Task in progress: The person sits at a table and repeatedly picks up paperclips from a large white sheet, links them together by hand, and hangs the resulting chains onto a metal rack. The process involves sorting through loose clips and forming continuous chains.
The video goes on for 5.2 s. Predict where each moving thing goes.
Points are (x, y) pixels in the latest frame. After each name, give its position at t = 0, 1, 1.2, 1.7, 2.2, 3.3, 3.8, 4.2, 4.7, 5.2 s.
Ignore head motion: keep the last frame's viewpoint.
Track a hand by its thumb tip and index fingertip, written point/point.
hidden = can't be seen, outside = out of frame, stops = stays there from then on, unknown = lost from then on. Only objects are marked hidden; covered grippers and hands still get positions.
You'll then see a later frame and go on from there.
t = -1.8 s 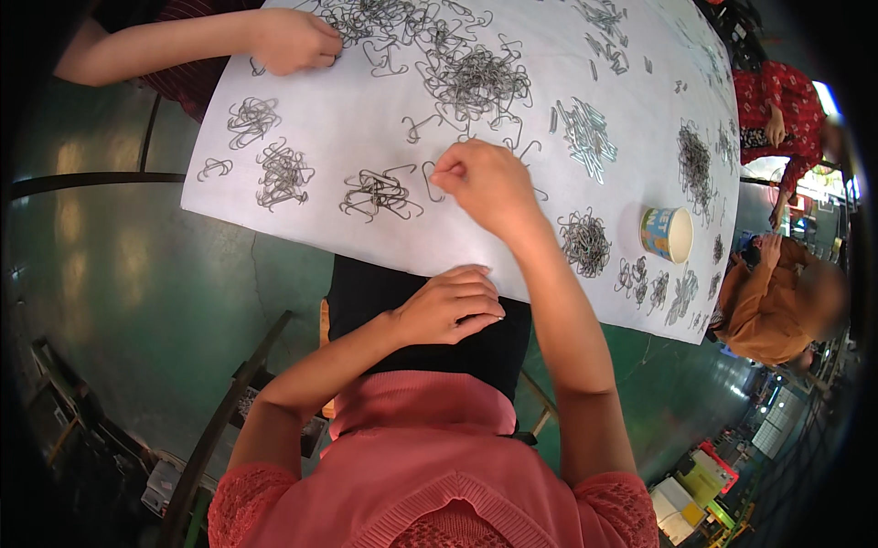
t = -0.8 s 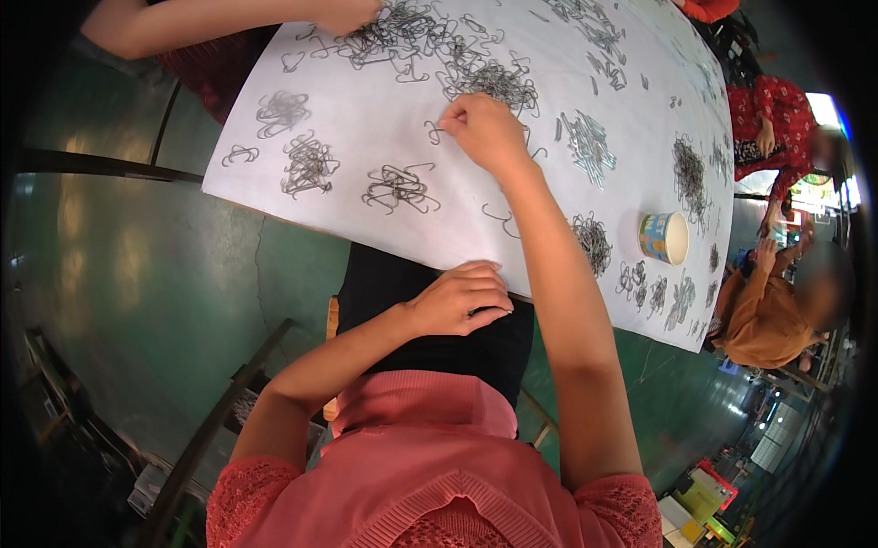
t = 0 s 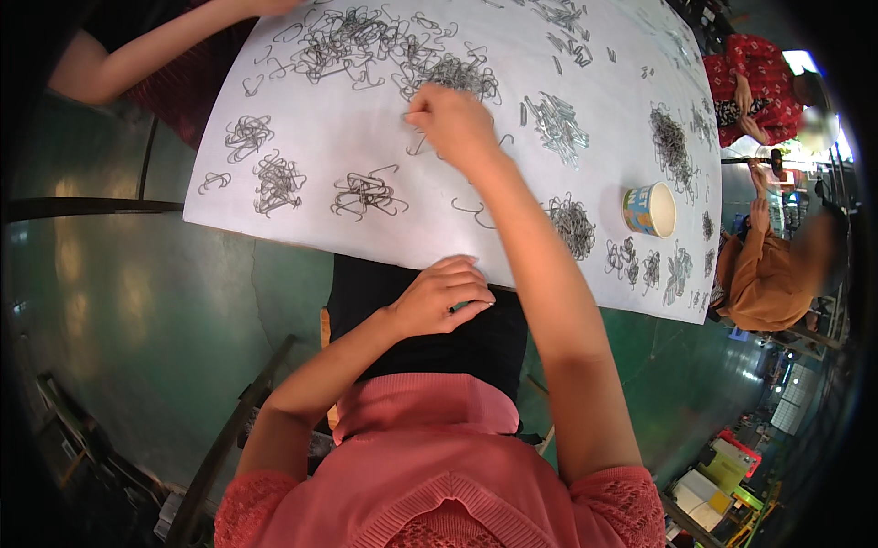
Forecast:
chain of metal hooks and links: hidden hidden hidden hidden hidden (496, 301) (490, 309) (512, 313) (512, 317) (502, 316)
bent wire hook: hidden hidden hidden hidden hidden (478, 166) (516, 306) (530, 313) (523, 322) (510, 313)
left hand: (483, 308)/(487, 301) (485, 310)/(488, 301) (484, 310)/(488, 302) (483, 308)/(488, 300) (483, 308)/(487, 300) (492, 307)/(495, 300) (495, 312)/(507, 294) (499, 292)/(512, 275) (511, 108)/(504, 99) (510, 195)/(502, 188)
right hand: (412, 117)/(422, 119) (479, 123)/(482, 120) (477, 118)/(481, 115) (495, 110)/(494, 109) (490, 129)/(493, 130) (480, 169)/(481, 169) (524, 314)/(536, 296) (529, 323)/(544, 317) (522, 324)/(535, 324) (510, 320)/(524, 319)

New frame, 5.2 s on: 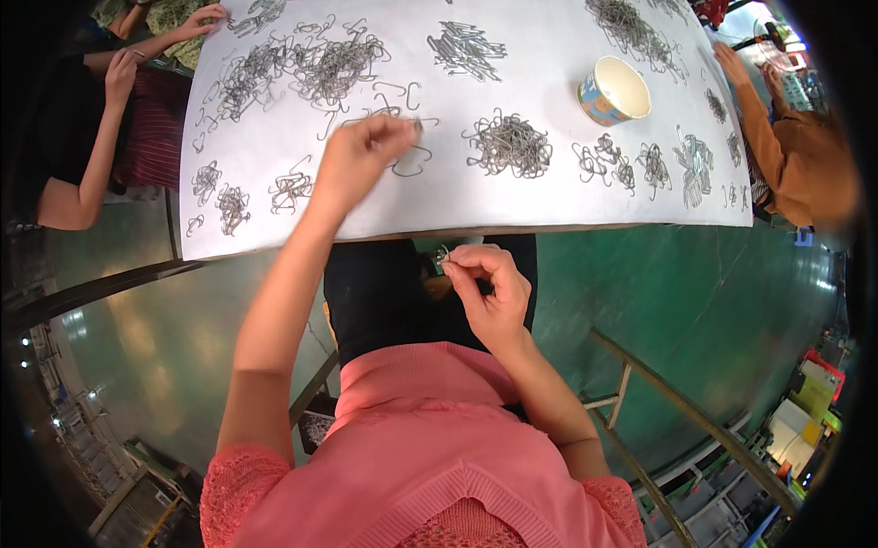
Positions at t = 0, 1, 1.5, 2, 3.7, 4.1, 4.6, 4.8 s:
chain of metal hooks and links: (438, 260) (426, 261) (407, 264) (407, 260) (451, 252) (437, 265) (406, 252) (407, 261)
bent wire hook: hidden hidden (366, 124) (371, 98) (463, 250) (451, 251) hidden hidden
flat silver link: (417, 130) (429, 247) hidden hidden hidden hidden hidden hidden
flat silver link: hidden hidden hidden hidden hidden (454, 204) (439, 237) hidden
left hand: (414, 136)/(412, 133) (423, 258)/(423, 245) (424, 264)/(423, 252) (424, 258)/(421, 248) (433, 65)/(443, 57) (445, 207)/(448, 201) (427, 253)/(429, 239) (430, 259)/(431, 247)
right hand: (452, 263)/(463, 257) (446, 252)/(453, 241) (369, 120)/(375, 117) (381, 114)/(392, 100) (463, 259)/(481, 253) (454, 259)/(472, 253) (449, 231)/(463, 214) (382, 144)/(377, 136)

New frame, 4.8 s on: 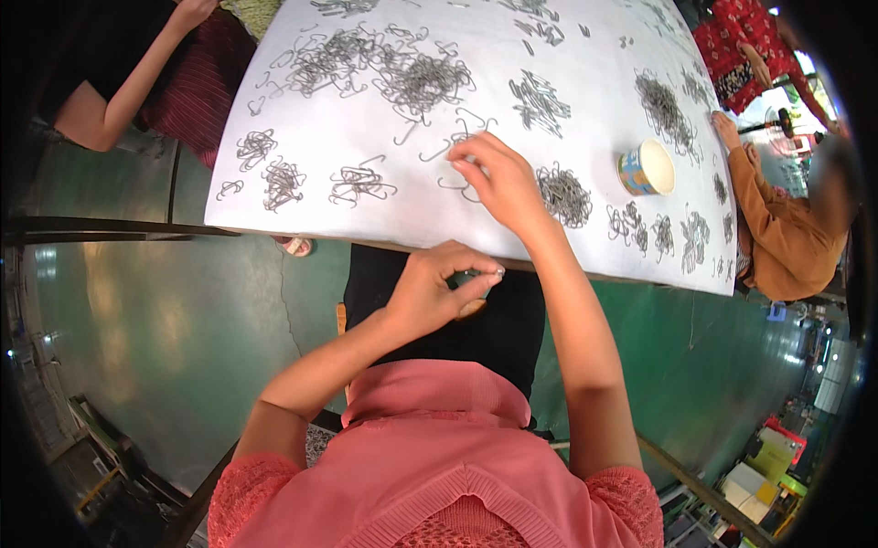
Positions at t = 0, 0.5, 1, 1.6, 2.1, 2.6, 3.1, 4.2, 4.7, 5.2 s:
chain of metal hooks and links: (466, 278) (468, 285) (480, 278) (504, 280) (494, 277) (498, 281) (485, 284) (479, 288) (474, 292) (486, 284)
bent wire hook: hidden (416, 151) (504, 284) (522, 287) (514, 282) (507, 285) (497, 281) hidden hidden hidden
bent wire hook: hidden hidden hidden hidden hidden hidden hidden (471, 117) (470, 115) (535, 226)
flat silver link: hidden hidden hidden hidden hidden hidden (510, 234) (493, 289) (494, 294) (504, 285)
left hand: (489, 280)/(491, 270) (491, 289)/(495, 278) (491, 285)/(497, 262) (516, 146)/(512, 134) (510, 128)/(509, 122) (505, 123)/(512, 118) (504, 235)/(506, 231) (486, 300)/(488, 288) (486, 301)/(490, 290) (496, 291)/(501, 283)
right hand: (459, 166)/(456, 158) (434, 157)/(438, 154) (514, 283)/(514, 283) (514, 291)/(522, 289) (509, 290)/(516, 289) (502, 291)/(509, 289) (492, 289)/(499, 286) (471, 165)/(473, 164) (479, 116)/(479, 115) (538, 232)/(532, 232)

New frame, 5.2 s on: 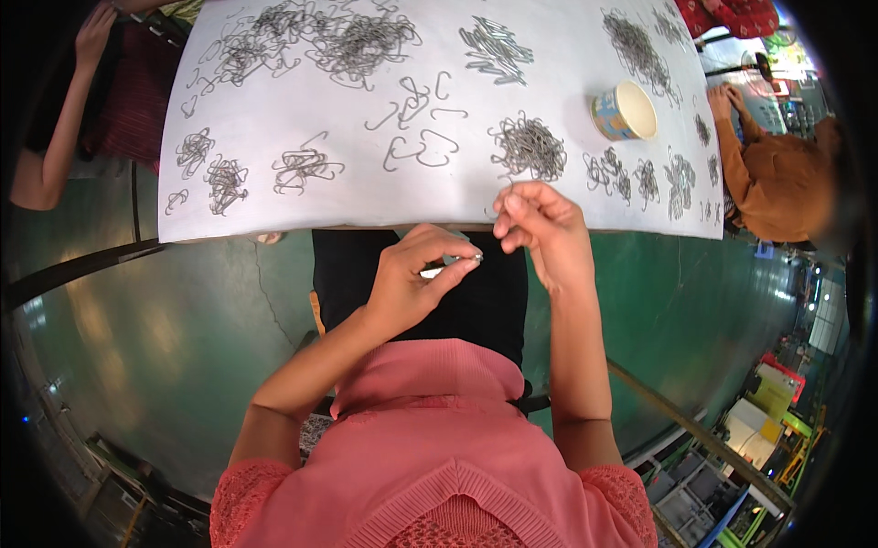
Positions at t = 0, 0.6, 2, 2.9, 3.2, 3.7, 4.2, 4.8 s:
chain of metal hooks and links: (457, 258) (495, 256) (469, 256) (444, 249) (451, 246) (460, 245) (487, 241) (500, 249)
bent wire hook: (505, 189) (533, 255) (485, 250) hidden hidden hidden hidden hidden
bent wire hook: (440, 85) (440, 85) (440, 85) (457, 87) (490, 121) (497, 255) (513, 248) (524, 249)
flat silver link: hidden hidden (489, 227) (474, 240) (478, 239) (487, 240) hidden hidden
left hand: (470, 264)/(473, 254) (485, 243)/(491, 221) (476, 237)/(480, 226) (463, 250)/(466, 241) (468, 249)/(470, 241) (476, 250)/(480, 233) (466, 204)/(470, 183) (480, 75)/(483, 69)
right hand: (509, 195)/(503, 195) (519, 266)/(526, 258) (476, 254)/(484, 247) (468, 97)/(470, 94) (488, 127)/(492, 121) (513, 238)/(532, 215) (514, 252)/(546, 247) (516, 265)/(548, 270)

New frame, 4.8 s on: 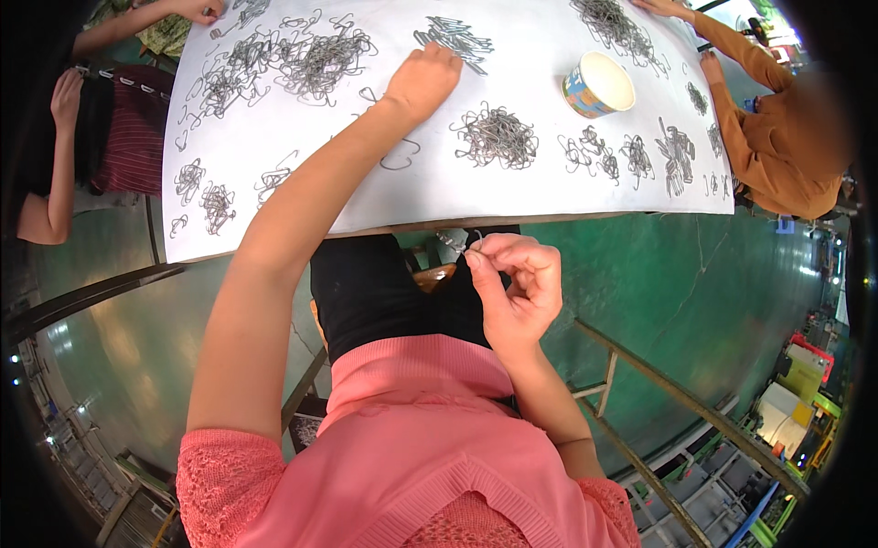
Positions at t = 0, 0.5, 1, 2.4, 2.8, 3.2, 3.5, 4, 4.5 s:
chain of metal hooks and links: (451, 242) (440, 251) (419, 248) (360, 246) (362, 244) (365, 249) (370, 252) (423, 247) (391, 239)
bent wire hook: (473, 240) (454, 245) hidden hidden hidden hidden hidden hidden hidden
flat silver link: hidden (461, 215) (443, 237) hidden hidden hidden hidden hidden hidden
left hand: (441, 74)/(444, 67) (450, 221)/(455, 209) (433, 248)/(437, 234) (440, 291)/(440, 278) (441, 290)/(441, 275) (439, 298)/(441, 286) (438, 303)/(441, 292) (422, 284)/(426, 275) (430, 282)/(433, 271)
right hand: (472, 257)/(502, 259) (457, 251)/(483, 252) (444, 253)/(458, 246) (351, 79)/(326, 77) (354, 99)/(354, 96) (354, 108)/(359, 99) (399, 103)/(401, 91) (617, 165)/(621, 167) (425, 106)/(424, 99)

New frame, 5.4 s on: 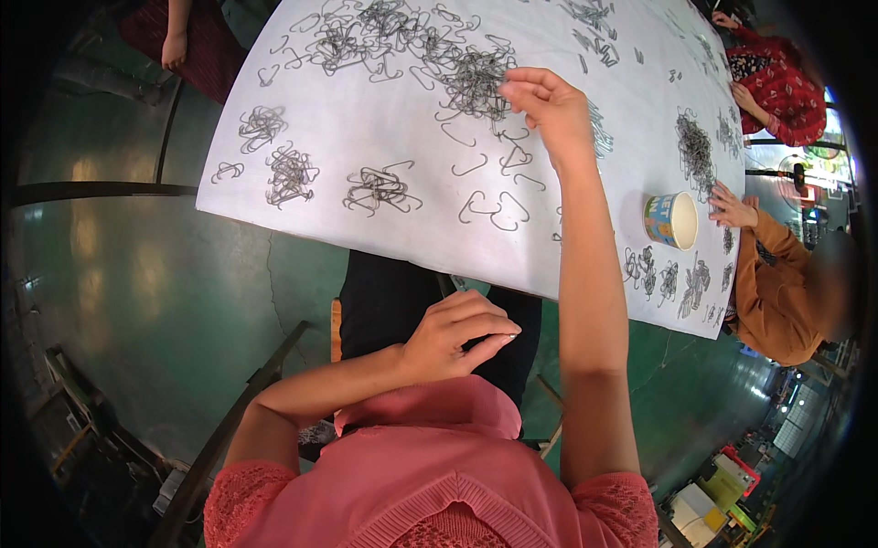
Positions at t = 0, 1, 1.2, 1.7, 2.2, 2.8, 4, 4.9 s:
chain of metal hooks and links: (451, 285) (493, 299) (504, 308) (514, 308) (489, 292) (457, 289) (472, 288) (444, 287)
tangled bunch of wire hooks: (480, 82) (484, 79) (484, 79) (484, 79) (484, 79) (484, 79) (484, 79) (503, 73)
right hand: (503, 92)/(506, 86) (476, 145)/(482, 146) (598, 225)/(598, 226) (668, 275)/(679, 275) (559, 172)/(555, 160) (523, 159)/(521, 152) (618, 216)/(621, 206) (507, 47)/(511, 33)

